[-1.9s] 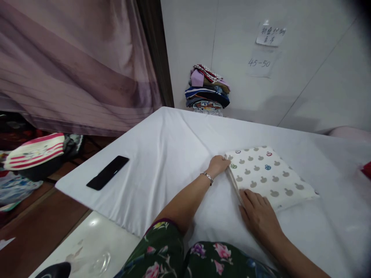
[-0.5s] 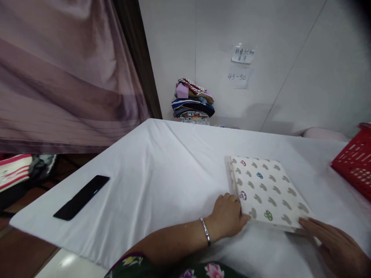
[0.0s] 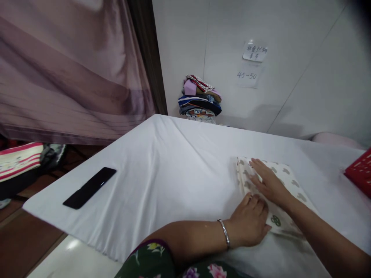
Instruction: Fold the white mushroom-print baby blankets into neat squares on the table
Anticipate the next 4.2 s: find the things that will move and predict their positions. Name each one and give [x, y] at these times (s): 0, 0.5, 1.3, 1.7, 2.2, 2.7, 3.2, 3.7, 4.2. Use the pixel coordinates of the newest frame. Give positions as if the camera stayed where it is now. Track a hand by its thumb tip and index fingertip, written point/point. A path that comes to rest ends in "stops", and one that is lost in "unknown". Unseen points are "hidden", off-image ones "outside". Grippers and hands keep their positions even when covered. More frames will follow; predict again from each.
folded white mushroom-print blanket: [276, 195] [269, 189] [268, 192] [267, 191] [273, 188] [267, 188] [252, 191] [257, 191] [248, 186]
left hand: [275, 228]/[269, 206] [272, 226]/[265, 206] [271, 225]/[268, 210] [270, 227]/[267, 210] [266, 221]/[268, 202] [268, 229]/[268, 206] [219, 190]/[233, 183] [269, 233]/[271, 210] [267, 239]/[268, 216]
right hand: [251, 175]/[248, 163] [246, 168]/[245, 159] [242, 167]/[241, 159] [244, 167]/[242, 159] [235, 165]/[238, 157] [286, 180]/[289, 173] [274, 209]/[273, 200] [292, 197]/[294, 188] [289, 180]/[282, 174]

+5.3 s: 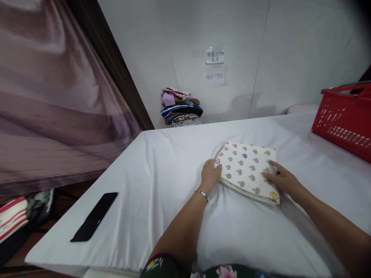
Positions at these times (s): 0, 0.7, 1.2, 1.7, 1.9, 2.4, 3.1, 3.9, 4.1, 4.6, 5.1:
folded white mushroom-print blanket: [247, 170] [253, 160] [254, 160] stops
left hand: [220, 165]/[218, 160] [246, 179]/[243, 174] [246, 177]/[247, 181] [240, 179]/[250, 180] [241, 179]/[250, 181] [248, 182]/[249, 182] stops
right hand: [265, 174]/[269, 163] [275, 175]/[269, 169] [274, 177]/[269, 177] [277, 181]/[273, 184] [277, 183]/[270, 182] [275, 185]/[270, 182] [277, 180]/[274, 183] [276, 185]/[273, 186] [279, 184]/[273, 179] [280, 184]/[273, 178] [278, 185]/[271, 181]

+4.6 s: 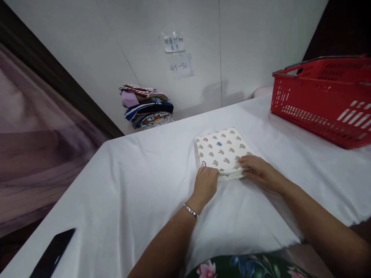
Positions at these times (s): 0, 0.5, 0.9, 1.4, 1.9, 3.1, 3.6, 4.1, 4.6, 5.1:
folded white mushroom-print blanket: [223, 151] [223, 151] [223, 151] [224, 152] [224, 154] [223, 159] [228, 158] [228, 158] [231, 156] [232, 157]
left hand: [217, 174]/[219, 177] [217, 177]/[221, 178] [222, 178]/[221, 177] [224, 180]/[224, 176] [223, 180]/[223, 179] [209, 174]/[207, 170] [219, 180]/[218, 174] [213, 177]/[215, 170] [212, 176]/[215, 172] [202, 166]/[204, 165]
right hand: [246, 172]/[240, 169] [245, 173]/[239, 170] [247, 169]/[241, 168] [248, 178]/[241, 172] [254, 171]/[244, 168] unknown

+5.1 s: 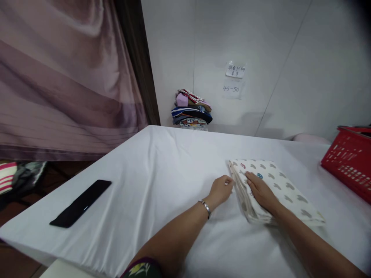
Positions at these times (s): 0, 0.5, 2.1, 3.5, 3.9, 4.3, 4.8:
folded white mushroom-print blanket: [270, 189] [271, 188] [259, 187] [259, 188] [258, 191] stops
left hand: [233, 183]/[234, 183] [234, 169]/[237, 171] [237, 163]/[231, 167] [226, 190]/[224, 190] [228, 202]/[225, 201] [228, 198]/[224, 201] [227, 202]/[225, 203]
right hand: [248, 181]/[243, 174] [246, 184]/[240, 175] [273, 183]/[269, 176] [256, 205]/[250, 198] [240, 201]/[236, 202] [241, 201]/[236, 199] [241, 205]/[233, 195]

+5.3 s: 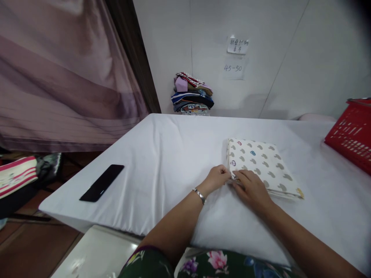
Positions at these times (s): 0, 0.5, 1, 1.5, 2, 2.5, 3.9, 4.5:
right hand: [236, 182]/[231, 174] [241, 176]/[239, 168] [237, 179]/[236, 174] [244, 173]/[243, 170] [240, 178]/[236, 172] [246, 183]/[238, 177] [232, 141]/[233, 137] [232, 146]/[232, 141]

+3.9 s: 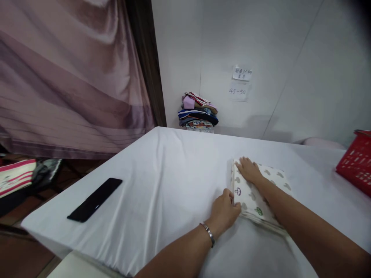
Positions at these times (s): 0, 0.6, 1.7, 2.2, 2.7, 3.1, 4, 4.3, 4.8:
folded white mushroom-print blanket: [262, 195] [262, 192] [268, 198] [268, 197] [268, 196] [275, 195] [275, 196] [274, 196] [258, 198]
left hand: [238, 205]/[234, 199] [239, 206]/[235, 200] [239, 205]/[235, 202] [241, 205]/[236, 197] [251, 224]/[252, 220] [250, 224]/[252, 222] [235, 182]/[234, 176] [237, 172]/[237, 162] [219, 175]/[221, 171]
right hand: [238, 162]/[239, 158] [237, 168]/[237, 162] [261, 171]/[263, 166] unknown

